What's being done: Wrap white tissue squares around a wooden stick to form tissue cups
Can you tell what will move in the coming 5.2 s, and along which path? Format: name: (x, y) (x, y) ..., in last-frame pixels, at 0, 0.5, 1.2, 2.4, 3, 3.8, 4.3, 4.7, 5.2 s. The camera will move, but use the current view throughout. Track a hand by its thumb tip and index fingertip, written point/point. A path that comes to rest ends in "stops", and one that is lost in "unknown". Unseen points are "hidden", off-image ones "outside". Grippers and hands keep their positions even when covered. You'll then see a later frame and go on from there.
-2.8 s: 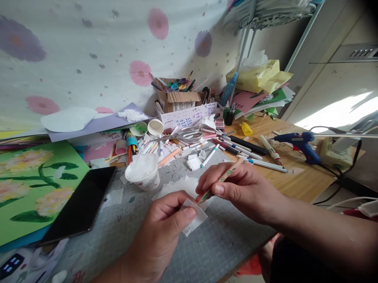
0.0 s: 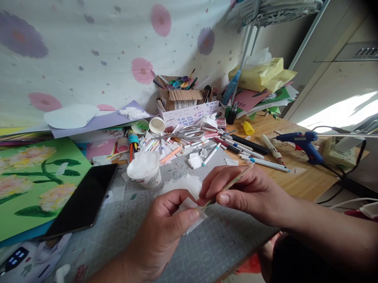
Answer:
wooden stick with green print: (228, 186) (229, 185) (228, 187) (226, 192) (220, 187) (221, 174) (214, 176) (218, 171) (227, 183)
white layered tissue square: (193, 215) (193, 216) (193, 216) (194, 213) (186, 211) (186, 189) (178, 190) (182, 192) (196, 210)
left hand: (201, 209)/(198, 211) (200, 210)/(198, 212) (201, 211)/(200, 212) (202, 205)/(202, 211) (204, 211)/(200, 207) (180, 189)/(180, 199) (182, 183)/(181, 188) (185, 189)/(182, 177) (199, 202)/(199, 207)
right hand: (216, 200)/(215, 208) (218, 197)/(218, 208) (214, 202)/(218, 211) (215, 203)/(215, 209) (209, 194)/(208, 202) (210, 181)/(211, 184) (206, 186)/(206, 188) (210, 173)/(207, 181) (218, 188)/(213, 196)

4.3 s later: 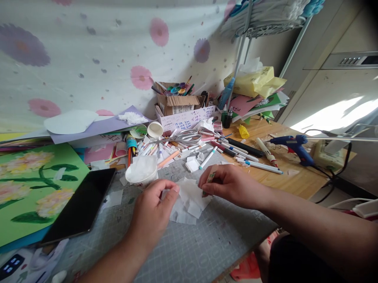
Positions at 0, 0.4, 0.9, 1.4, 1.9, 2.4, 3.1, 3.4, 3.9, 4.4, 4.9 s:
wooden stick with green print: (210, 179) (212, 174) (219, 185) (217, 184) (220, 185) (220, 185) (217, 186) (218, 184) (213, 193) (213, 186) (216, 167)
white layered tissue square: (175, 193) (179, 195) (192, 212) (186, 204) (187, 202) (186, 204) (186, 202) (190, 204) (190, 203) (191, 202) (187, 194)
left hand: (179, 186)/(179, 191) (182, 192)/(179, 180) (195, 204)/(194, 209) (193, 205)/(193, 207) (196, 203)/(196, 202) (196, 202)/(196, 208) (195, 204)/(195, 215) (181, 195)/(181, 201) (192, 206)/(188, 213) (192, 203)/(188, 212) (185, 199)/(183, 210)
right hand: (202, 188)/(202, 191) (204, 176)/(202, 184) (211, 189)/(206, 198) (207, 193)/(201, 198) (207, 197)/(202, 198) (206, 196)/(201, 199) (203, 198)/(198, 201) (205, 195)/(202, 202) (198, 204)/(192, 208) (200, 194)/(200, 201) (206, 170)/(207, 176)

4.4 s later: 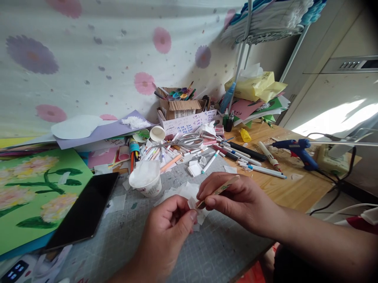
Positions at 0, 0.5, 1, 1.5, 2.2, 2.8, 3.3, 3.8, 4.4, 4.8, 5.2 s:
wooden stick with green print: (218, 192) (219, 172) (216, 187) (217, 183) (216, 181) (217, 189) (221, 195) (227, 198) (228, 219) (229, 219) (230, 214)
white layered tissue square: (196, 208) (191, 200) (191, 206) (193, 204) (193, 203) (192, 206) (194, 216) (188, 205) stops
left hand: (196, 208)/(192, 218) (189, 204)/(187, 215) (194, 206)/(190, 217) (192, 204)/(190, 218) (187, 201)/(185, 209) (194, 203)/(197, 206) (197, 212)/(197, 213) (190, 197)/(189, 200) (185, 196)/(185, 201) (186, 197)/(187, 199) (187, 199)/(187, 199)
right hand: (205, 201)/(205, 208) (210, 175)/(210, 181) (205, 192)/(201, 198) (205, 190)/(204, 195) (208, 184)/(205, 188) (208, 194)/(206, 203) (214, 203)/(209, 210) (213, 210)/(204, 214) (208, 229)/(195, 222) (208, 228)/(197, 221) (210, 220)/(198, 217)

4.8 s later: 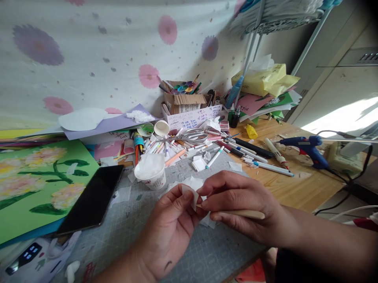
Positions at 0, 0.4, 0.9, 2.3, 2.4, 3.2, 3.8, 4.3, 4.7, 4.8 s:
wooden stick with green print: (236, 213) (238, 208) (235, 189) (237, 180) (238, 177) hidden hidden hidden hidden hidden
white layered tissue square: (191, 197) (193, 199) (197, 199) (193, 190) (190, 190) hidden hidden hidden hidden hidden
left hand: (191, 190)/(193, 192) (192, 192)/(192, 192) (190, 196)/(187, 200) (188, 190)/(187, 200) (187, 190)/(186, 199) (193, 199)/(195, 204) (207, 230)/(216, 239) (204, 221)/(210, 227) (202, 216)/(209, 222) (202, 217)/(209, 223)
right hand: (214, 221)/(203, 214) (216, 213)/(205, 210) (215, 197)/(207, 196) (226, 186)/(226, 196) (227, 182)/(229, 192) (215, 165)/(213, 168) (197, 164)/(195, 160) (202, 160)/(202, 166) stops

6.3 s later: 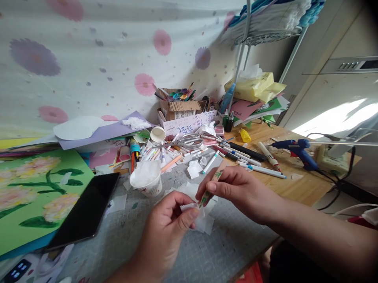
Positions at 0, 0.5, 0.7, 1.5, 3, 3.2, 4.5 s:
wooden stick with green print: (211, 187) (215, 187) (214, 188) (218, 191) (213, 190) (214, 187) (224, 193)
white layered tissue square: (190, 208) (187, 203) (187, 203) (187, 205) (192, 205) (190, 202) (193, 218)
left hand: (197, 207)/(194, 213) (187, 197)/(187, 203) (188, 198)/(188, 202) (188, 199)/(190, 200) (187, 203)/(187, 210) (185, 199)/(185, 206) (198, 214)/(197, 218)
right hand: (205, 186)/(201, 198) (210, 188)/(199, 198) (207, 193)/(197, 199) (205, 200)/(195, 205) (204, 192)/(205, 202) (205, 190)/(206, 198) (218, 201)/(206, 206)

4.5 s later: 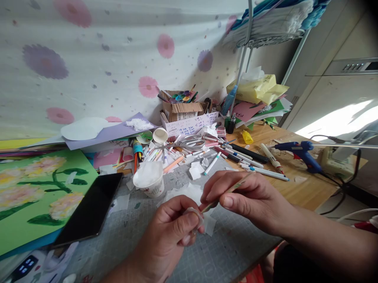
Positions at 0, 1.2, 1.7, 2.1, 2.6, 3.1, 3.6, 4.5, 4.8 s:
wooden stick with green print: (226, 193) (228, 195) (220, 196) (219, 188) (218, 182) (222, 186) (224, 191) stops
white layered tissue square: (196, 217) (197, 214) (190, 213) (190, 206) (185, 197) (189, 207) stops
left hand: (200, 214)/(199, 218) (202, 214)/(196, 223) (204, 229)/(197, 217) (190, 202)/(189, 213) (182, 193)/(180, 202) (194, 205)/(196, 209) (193, 199)/(193, 203) (192, 201)/(192, 200) (192, 202)/(190, 200)
right hand: (220, 201)/(209, 206) (216, 209)/(208, 211) (211, 206)/(206, 212) (211, 192)/(209, 200) (208, 187)/(210, 195) (216, 189)/(211, 196) (216, 199)/(204, 201) (211, 203)/(203, 204) (210, 204)/(203, 208)

